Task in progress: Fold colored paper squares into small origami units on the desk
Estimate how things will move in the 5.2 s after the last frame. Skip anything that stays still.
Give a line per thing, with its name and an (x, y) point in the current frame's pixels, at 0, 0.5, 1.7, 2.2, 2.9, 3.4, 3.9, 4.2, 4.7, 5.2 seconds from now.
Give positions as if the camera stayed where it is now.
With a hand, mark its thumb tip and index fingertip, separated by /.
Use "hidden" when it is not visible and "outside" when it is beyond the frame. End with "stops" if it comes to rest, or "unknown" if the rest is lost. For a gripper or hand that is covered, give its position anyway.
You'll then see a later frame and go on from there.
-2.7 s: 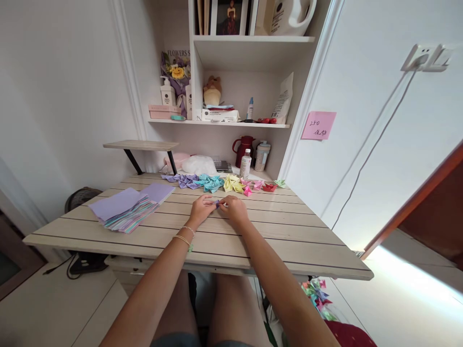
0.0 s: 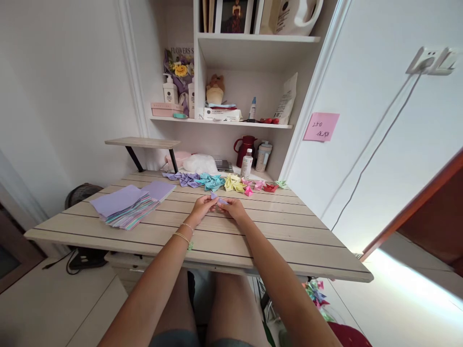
lavender paper square: (118, 200) (118, 200) (118, 200) (118, 200) (117, 202) (126, 200) (139, 185) (138, 184) (141, 178) (214, 190)
pink paper square: hidden hidden hidden hidden hidden hidden (141, 186) (136, 194) stops
left hand: (219, 201)/(216, 202) (214, 197)/(211, 199) (217, 202)/(217, 203) (193, 196)/(191, 182) (152, 198)/(151, 198) (160, 188)/(156, 193) (147, 179)/(142, 183) (144, 177)/(140, 185) (141, 170)/(143, 176) (223, 195)/(222, 197)
right hand: (218, 206)/(218, 207) (219, 203)/(219, 200) (218, 209)/(215, 200) (219, 211)/(215, 206) (217, 211)/(214, 206) (218, 211)/(214, 204) (217, 211)/(214, 204) (217, 211)/(213, 205) (216, 211)/(216, 199) (222, 203)/(229, 185)

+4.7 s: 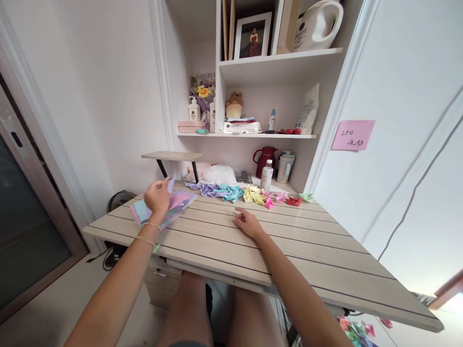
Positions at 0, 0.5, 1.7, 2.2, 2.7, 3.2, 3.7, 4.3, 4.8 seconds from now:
lavender paper square: (170, 186) (233, 199) (235, 205) (239, 208) (238, 203) (233, 200) (234, 204) (229, 205) (233, 203)
left hand: (171, 179)/(172, 184) (242, 204)/(241, 206) (226, 206)/(222, 207) (229, 209)/(227, 208) (234, 213)/(230, 210) (228, 206)/(226, 206) (224, 204)/(217, 199) (230, 209)/(231, 209) (232, 211)/(228, 205)
right hand: (235, 220)/(235, 208) (242, 213)/(249, 195) (249, 203)/(245, 201) (239, 218)/(245, 205) (245, 208)/(246, 210) (245, 207)/(244, 212) (244, 207)/(246, 201) (238, 213)/(238, 214) (239, 212)/(239, 212)

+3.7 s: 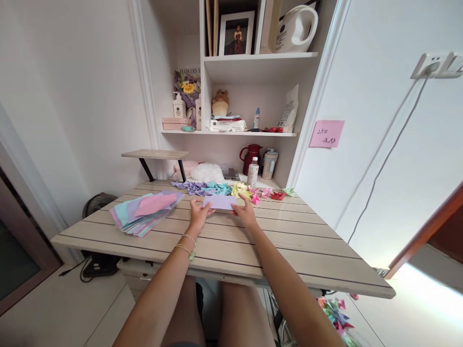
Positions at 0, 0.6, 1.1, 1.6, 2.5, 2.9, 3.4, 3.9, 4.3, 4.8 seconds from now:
lavender paper square: (221, 202) (217, 204) (220, 201) (220, 203) (218, 208) (223, 207) (217, 209) (216, 214) (217, 208) (221, 209)
left hand: (212, 203)/(205, 199) (218, 208)/(219, 208) (220, 210)/(215, 204) (215, 208)/(217, 206) (216, 209)/(213, 206) (223, 214)/(219, 210) (214, 208)/(212, 206) (216, 209)/(213, 207) (219, 212)/(215, 207) (223, 218)/(218, 207)
right hand: (232, 205)/(233, 199) (226, 212)/(226, 212) (227, 210)/(227, 210) (225, 213)/(227, 200) (222, 222)/(222, 206) (227, 210)/(227, 211) (223, 216)/(219, 207) (220, 221)/(217, 214) (220, 217)/(217, 215) (223, 214)/(224, 219)

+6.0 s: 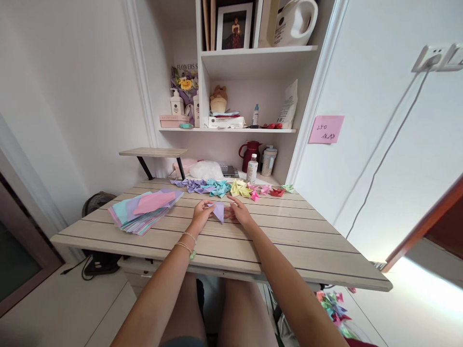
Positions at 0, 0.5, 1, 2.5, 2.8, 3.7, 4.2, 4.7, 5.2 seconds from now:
right hand: (228, 204)/(226, 197) (221, 216)/(217, 210) (221, 212)/(221, 210) (226, 206)/(224, 206) (224, 206)/(222, 208) (224, 213)/(221, 207) (225, 213)/(221, 210) (229, 204)/(228, 203) (225, 209)/(223, 207)

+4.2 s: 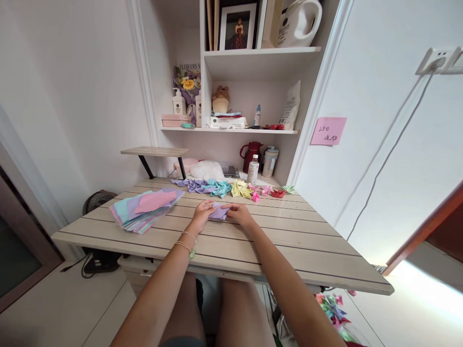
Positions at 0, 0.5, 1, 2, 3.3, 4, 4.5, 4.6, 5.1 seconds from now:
left hand: (218, 208)/(214, 203) (220, 208)/(217, 206) (221, 210)/(218, 206) (220, 209)/(219, 210) stops
right hand: (226, 213)/(222, 210) (230, 204)/(229, 204) (226, 209)/(224, 207) (224, 212)/(223, 211) stops

